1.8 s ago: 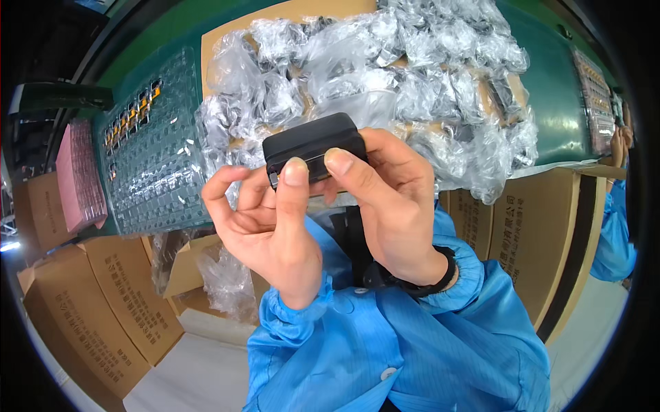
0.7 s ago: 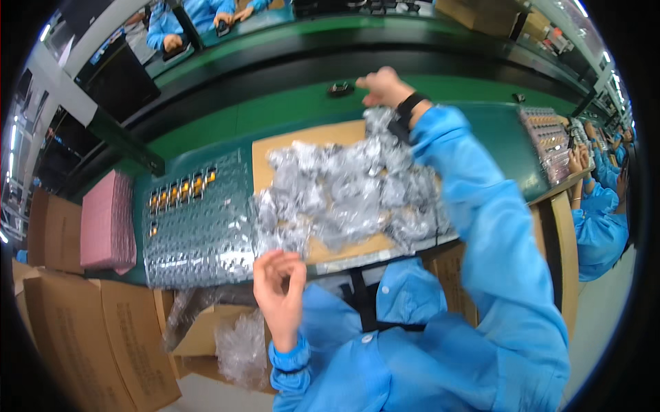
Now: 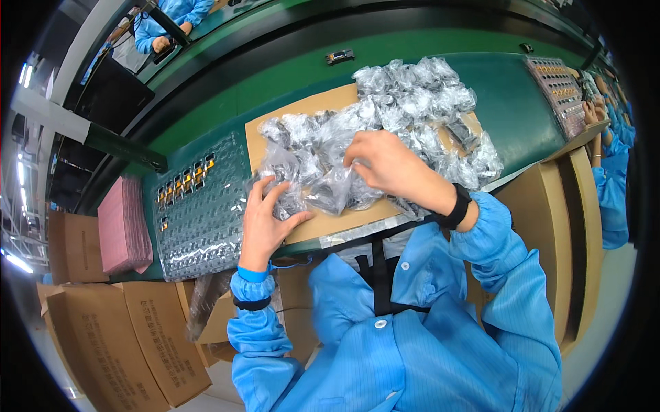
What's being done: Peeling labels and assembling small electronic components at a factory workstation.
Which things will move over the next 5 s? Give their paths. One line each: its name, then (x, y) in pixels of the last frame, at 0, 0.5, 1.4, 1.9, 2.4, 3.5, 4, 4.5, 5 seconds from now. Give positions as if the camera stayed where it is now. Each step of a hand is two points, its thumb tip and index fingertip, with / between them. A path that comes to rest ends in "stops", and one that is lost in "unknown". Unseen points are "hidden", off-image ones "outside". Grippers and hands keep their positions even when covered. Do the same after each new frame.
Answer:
black plastic housing: (287, 201) (306, 166) (275, 219) (252, 205) (288, 208) (272, 200) (272, 200) (272, 200) (288, 189)
clear plastic bag: (286, 196) (313, 158) (289, 211) (283, 176) (312, 137) (220, 164) (235, 316) (198, 294) (198, 294)
clear plastic bag: (340, 154) (420, 88) (437, 82) stops
left hand: (308, 220)/(285, 182) (326, 174)/(301, 150) (285, 223)/(266, 208) (257, 211)/(240, 203) (247, 194)/(242, 196) (180, 195)/(184, 191) (235, 340)/(232, 341) (197, 294)/(190, 290) (163, 220)/(162, 223)
right hand: (363, 171)/(348, 160) (434, 75)/(425, 64) (304, 202)/(304, 200) (332, 192)/(333, 179) (327, 219)/(325, 193) (318, 233)/(307, 195) (294, 241)/(269, 218) (286, 247)/(266, 222) (302, 227)/(292, 204)

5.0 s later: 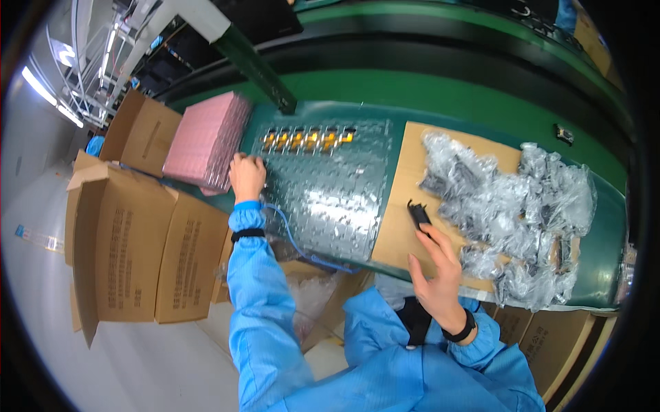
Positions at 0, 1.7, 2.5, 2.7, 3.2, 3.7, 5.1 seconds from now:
black plastic housing: (420, 215) (422, 240) (422, 240) (422, 240) (422, 240) (425, 233) (451, 264)
orange flex cable with white label: hidden (415, 294) (406, 303) (398, 308) (405, 313) hidden (442, 289)
left hand: (258, 159)/(254, 161) (411, 302)/(409, 290) (401, 303)/(402, 296) (381, 308)/(383, 302) (288, 310)/(280, 308) (408, 234)/(387, 229) (434, 286)/(436, 264)
right hand: (415, 259)/(420, 235) (428, 291)/(419, 288) (415, 291)/(410, 295) (405, 299)/(402, 304) (409, 306)/(407, 306) (400, 393)/(397, 392) (456, 279)/(481, 268)

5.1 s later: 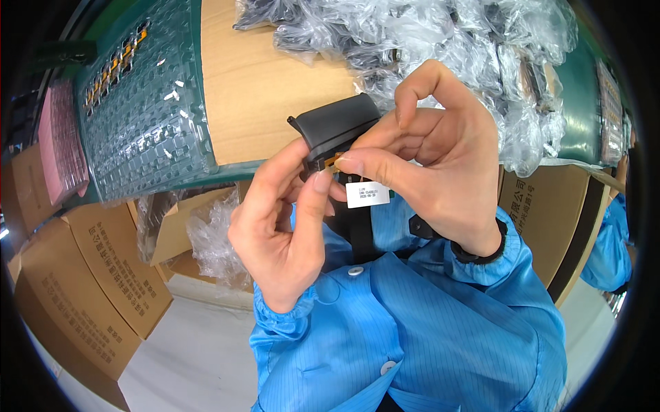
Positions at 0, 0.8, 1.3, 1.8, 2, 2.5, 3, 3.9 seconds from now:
black plastic housing: (335, 127) (341, 132) (337, 137) (313, 129) (324, 133) (328, 132) (317, 131) (306, 130)
orange flex cable with white label: (345, 172) (351, 176) (345, 179) (317, 162) (334, 158) (340, 157) (318, 158) (306, 149)
left hand: (322, 176)/(304, 136) (324, 177)/(312, 137) (318, 181)/(302, 147) (274, 178)/(268, 139) (281, 182)/(283, 146) (290, 188)/(290, 152) (267, 160)/(281, 134) (264, 148)/(250, 137)
right hand: (354, 154)/(403, 118) (360, 157)/(406, 118) (353, 161)/(403, 123) (333, 170)/(348, 107) (323, 179)/(325, 128) (323, 174)/(322, 132) (349, 129)/(336, 148) (337, 130)/(327, 142)

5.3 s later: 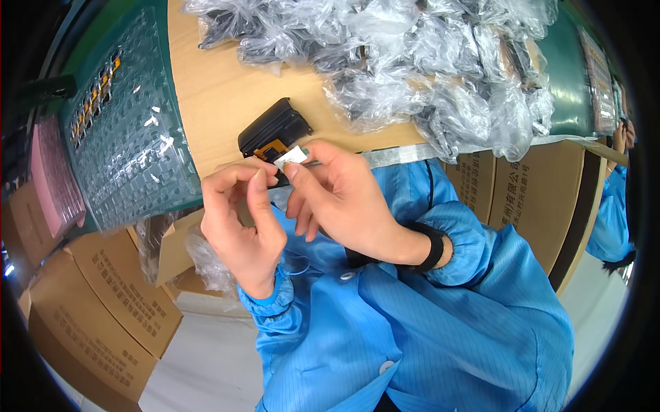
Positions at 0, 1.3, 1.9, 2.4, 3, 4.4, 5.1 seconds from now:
black plastic housing: (274, 131) (274, 131) (272, 129) (280, 165) (275, 161) (289, 149) outside
orange flex cable with white label: (278, 153) (280, 145) (279, 144) (287, 173) (281, 188) (270, 179) outside
left hand: (260, 172)/(258, 171) (191, 240)/(186, 241) (246, 163)/(226, 148) (229, 168)/(233, 152) (225, 202)/(220, 178) (286, 181)/(231, 169) (212, 182)/(212, 169)
right hand: (289, 170)/(289, 177) (317, 177)/(314, 172) (354, 170)/(347, 161) (318, 188)/(299, 189) (316, 188)/(311, 168) (310, 162)/(320, 158) outside

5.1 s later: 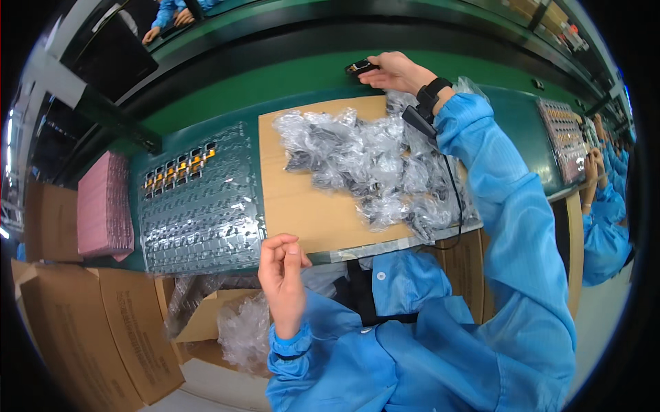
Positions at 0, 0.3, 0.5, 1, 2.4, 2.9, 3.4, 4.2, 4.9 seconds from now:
black plastic housing: (362, 68) (405, 79) stops
black plastic housing: hidden hidden hidden (266, 161) (290, 208) (283, 209) (289, 215) (308, 218) (305, 239)
clear plastic bag: (292, 129) (289, 131) (294, 126) (284, 153) (306, 189) (304, 196) (237, 323) (247, 296) (247, 296)
clear plastic bag: hidden hidden hidden (302, 109) (401, 109) stops
orange flex cable with white label: hidden hidden hidden hidden hidden hidden hidden (177, 173) (206, 192)
left hand: (289, 249)/(289, 242) (260, 256)/(252, 248) (275, 227)/(267, 217) (262, 161)/(266, 152) (281, 151)/(272, 162) (264, 152)/(268, 167) (233, 341)/(225, 336) (193, 177)/(184, 183) (206, 201)/(199, 198)
right hand: (369, 58)/(368, 69) (307, 120)/(314, 107) (301, 124)/(303, 114) (306, 118)/(301, 116) (405, 90)/(403, 76) (316, 238)/(319, 183) (308, 240)/(294, 222) (321, 227)/(323, 221) (300, 227)/(306, 215)

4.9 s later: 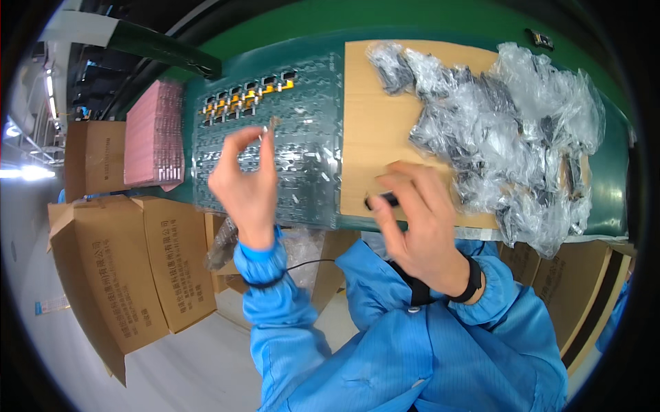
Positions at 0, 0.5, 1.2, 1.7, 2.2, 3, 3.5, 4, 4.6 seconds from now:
black plastic housing: (383, 201) (379, 182) (379, 182) (379, 182) (379, 182) (379, 182) (383, 188) (398, 191) (401, 198)
orange flex cable with white label: (268, 128) (301, 244) (354, 240) (354, 238) (359, 239) (421, 247) (425, 226) (396, 223) (400, 224)
left hand: (268, 138)/(259, 135) (304, 240)/(298, 247) (363, 263)/(364, 264) (349, 251)/(346, 240) (354, 246)/(352, 238) (289, 203)/(280, 195) (379, 189)/(360, 170) (378, 216)/(363, 188) (380, 228)/(367, 196)
right hand: (382, 191)/(392, 178) (399, 272)/(398, 256) (361, 249)/(362, 241) (361, 236)/(351, 234) (360, 239)/(353, 232) (424, 242)/(417, 236) (434, 221)/(429, 214) (414, 216)/(398, 220) (406, 218)/(399, 218)

